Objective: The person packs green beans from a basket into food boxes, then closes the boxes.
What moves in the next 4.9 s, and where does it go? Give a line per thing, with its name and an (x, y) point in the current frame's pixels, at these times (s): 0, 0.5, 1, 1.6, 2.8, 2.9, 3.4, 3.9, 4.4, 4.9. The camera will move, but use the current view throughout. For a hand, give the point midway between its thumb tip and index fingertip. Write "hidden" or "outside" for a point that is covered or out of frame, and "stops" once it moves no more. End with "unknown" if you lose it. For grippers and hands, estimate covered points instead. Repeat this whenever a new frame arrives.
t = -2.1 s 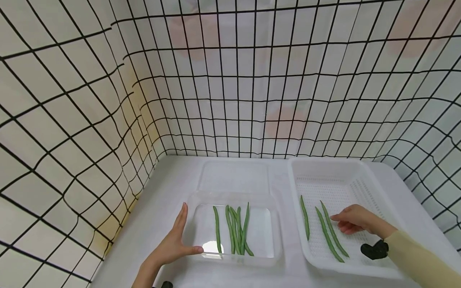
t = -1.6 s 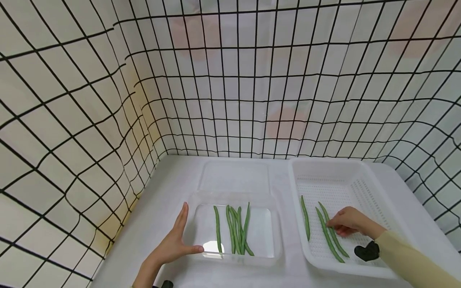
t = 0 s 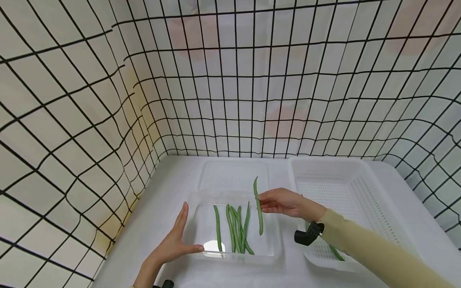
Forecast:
green bean: (259, 206) (243, 217) (242, 227) stops
green bean: (336, 253) (336, 253) (336, 253) (336, 253) (327, 224) (325, 219) (314, 206) (281, 207) (251, 216) (248, 222)
right hand: (260, 200) (248, 213) (268, 200) (315, 200) (326, 219) (325, 215) (312, 199) (280, 199) (252, 208) (256, 210)

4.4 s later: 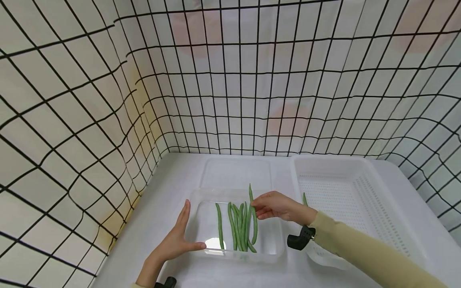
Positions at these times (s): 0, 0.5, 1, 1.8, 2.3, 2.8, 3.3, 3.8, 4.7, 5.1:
green bean: (305, 199) (305, 199) (305, 199) (311, 214) (309, 215) (315, 206) (302, 196) (274, 200) (256, 227) (256, 227)
right hand: (254, 207) (259, 209) (296, 194) (313, 216) (312, 216) (316, 207) (303, 197) (277, 201) (265, 211) (271, 179)

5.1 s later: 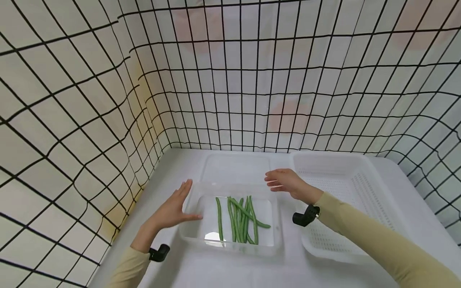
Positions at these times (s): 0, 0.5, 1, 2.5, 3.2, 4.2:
translucent plastic box lid: (236, 172) (236, 172) (238, 172) (235, 169) (236, 208) (233, 213)
left hand: (201, 196) (216, 167) (216, 173) (202, 166) (195, 213) (194, 217)
right hand: (270, 175) (268, 163) (268, 170) (269, 173) (269, 229) (276, 231)

